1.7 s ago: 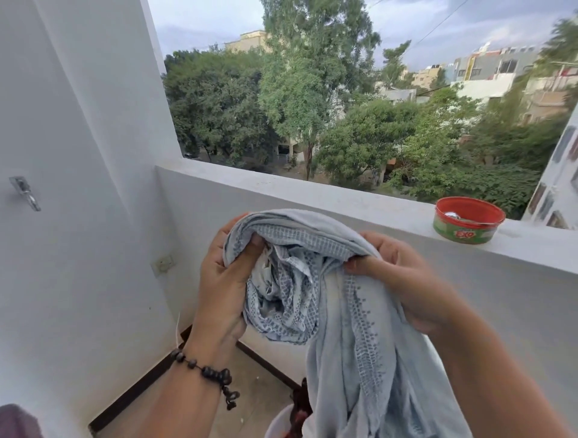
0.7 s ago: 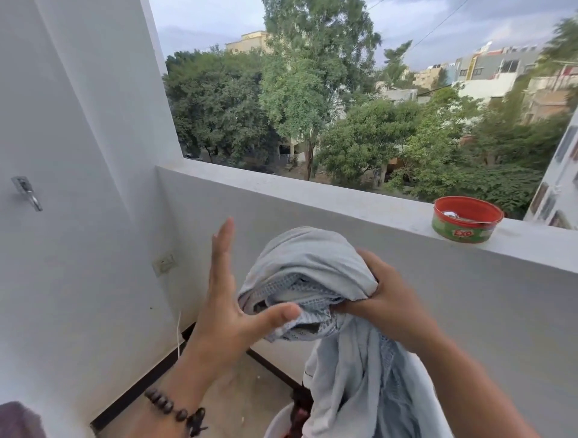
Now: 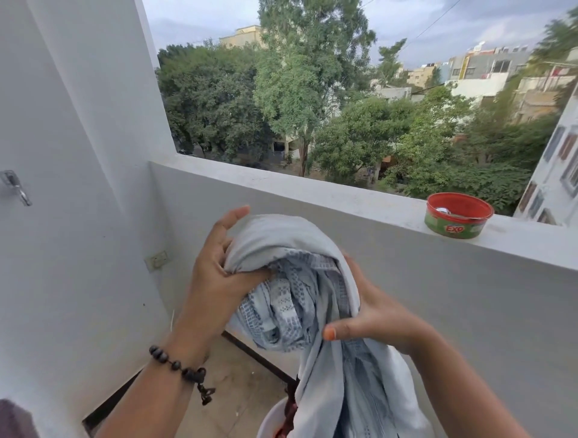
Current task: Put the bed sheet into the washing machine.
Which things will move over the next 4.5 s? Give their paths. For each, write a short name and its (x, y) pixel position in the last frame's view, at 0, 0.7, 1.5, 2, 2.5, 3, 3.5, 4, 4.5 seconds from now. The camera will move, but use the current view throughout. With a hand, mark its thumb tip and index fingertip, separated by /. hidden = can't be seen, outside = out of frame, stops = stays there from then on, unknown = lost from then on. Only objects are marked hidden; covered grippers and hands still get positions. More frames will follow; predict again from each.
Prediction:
light grey patterned bed sheet: (307, 303) (317, 300) (302, 298) (302, 295) (317, 343) (301, 300) (291, 276) (317, 327) (303, 327)
left hand: (277, 272)/(250, 208) (274, 297)/(236, 212) (273, 251)/(232, 202) (267, 255)/(243, 243) (321, 342)/(314, 215) (289, 269)/(241, 194) (250, 236)/(221, 214) (304, 338)/(278, 201) (294, 289)/(252, 218)
right hand: (318, 337)/(318, 245) (327, 303)/(328, 253) (328, 338)/(324, 240) (319, 311)/(323, 255) (302, 309)/(290, 262) (335, 323)/(348, 219) (310, 305)/(321, 235) (313, 306)/(302, 252) (341, 333)/(335, 230)

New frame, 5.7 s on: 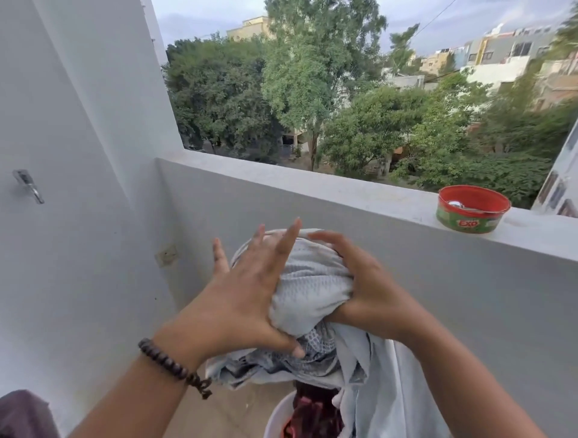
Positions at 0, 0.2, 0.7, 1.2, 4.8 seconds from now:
light grey patterned bed sheet: (316, 330) (312, 330) (285, 282) (289, 289) (281, 274)
left hand: (309, 349)/(292, 214) (312, 318)/(286, 217) (207, 209)/(158, 203) (240, 253)/(237, 242) (256, 278)/(225, 247)
right hand: (314, 307)/(308, 237) (309, 312)/(311, 231) (342, 317)/(358, 222) (319, 290)/(337, 236) (323, 303)/(334, 249)

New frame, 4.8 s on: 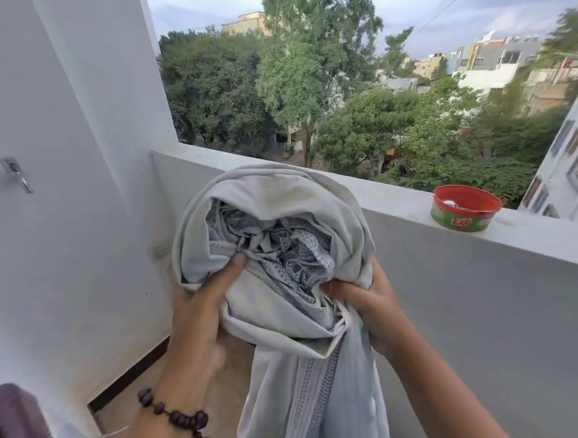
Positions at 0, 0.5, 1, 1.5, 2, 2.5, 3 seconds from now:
light grey patterned bed sheet: (280, 266) (293, 317) (292, 308) (283, 272) (294, 264) (313, 289) (343, 292)
left hand: (256, 269)/(224, 239) (276, 364)/(247, 219) (275, 285)/(252, 236) (221, 245)/(204, 231) (238, 264)/(249, 248) (234, 339)/(187, 187) (304, 280)/(278, 237)
right hand: (320, 295)/(331, 244) (293, 301)/(289, 251) (312, 297)/(323, 195) (341, 289)/(328, 238) (345, 264)/(345, 218) (363, 276)/(358, 206) (371, 270)/(358, 196)

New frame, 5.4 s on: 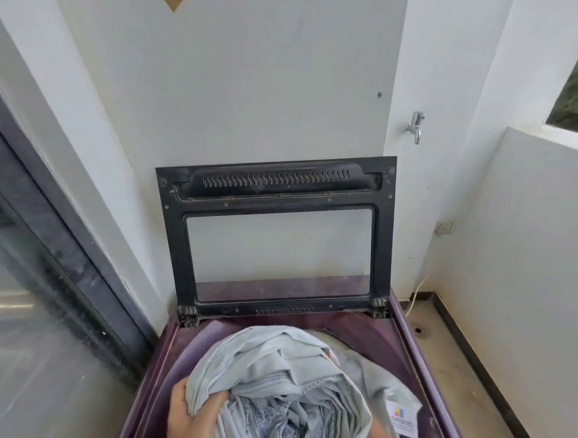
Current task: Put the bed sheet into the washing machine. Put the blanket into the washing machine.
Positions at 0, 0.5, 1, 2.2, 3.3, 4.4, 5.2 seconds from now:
light grey patterned bed sheet: hidden (302, 405) (289, 424) (304, 403) (304, 403) hidden hidden

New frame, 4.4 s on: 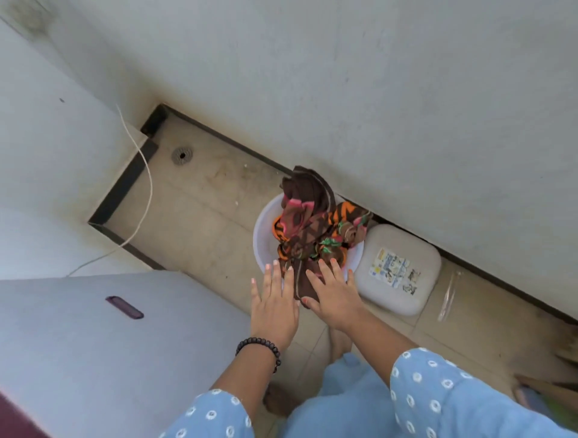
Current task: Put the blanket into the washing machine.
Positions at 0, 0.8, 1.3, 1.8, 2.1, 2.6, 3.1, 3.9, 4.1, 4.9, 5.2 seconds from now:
brown blanket with pink and orange print: (316, 228) (316, 228) (314, 228) (310, 222) (311, 221) (330, 248) (301, 348) (378, 405) (355, 397) hidden outside
left hand: (295, 312)/(286, 277) (291, 289)/(282, 266) (293, 290)/(282, 266) (284, 271)/(268, 252) (271, 255)/(272, 228) (291, 287)/(289, 292) (131, 366)/(70, 353) unknown
right hand: (303, 294)/(308, 266) (302, 298)/(294, 277) (308, 291)/(303, 283) (291, 260)/(283, 253) (288, 257)/(279, 245) (283, 293)/(263, 256) (282, 359)/(247, 368) unknown

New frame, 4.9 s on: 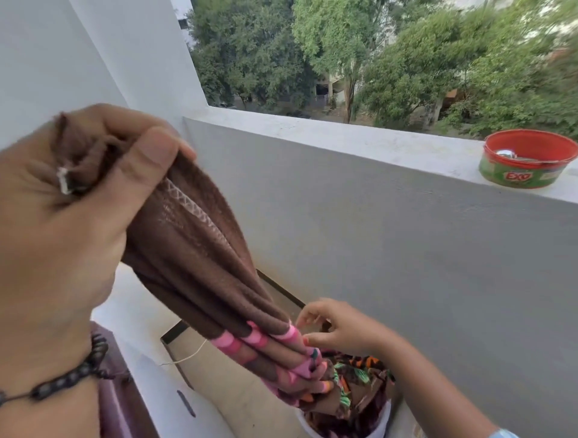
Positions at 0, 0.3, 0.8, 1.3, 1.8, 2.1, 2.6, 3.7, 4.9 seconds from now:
brown blanket with pink and orange print: (266, 339) (292, 355) (312, 349) (327, 369) (340, 363) (346, 338) (309, 332) (318, 338) (316, 332)
left hand: (143, 117)/(182, 151) (267, 207)/(273, 206) (303, 295)/(299, 261) (335, 268)/(314, 222) (358, 317)/(341, 291) (368, 384)/(364, 384) (304, 263)/(318, 267) (345, 244)/(324, 190) (300, 219)/(303, 227)
right hand: (301, 339)/(297, 331) (279, 257)/(270, 248) (326, 233)/(316, 242) (298, 283)/(291, 274) (317, 246)/(322, 252) (339, 210)/(335, 222) (323, 222)/(307, 224) (322, 222)/(337, 192) (315, 273)/(316, 264)

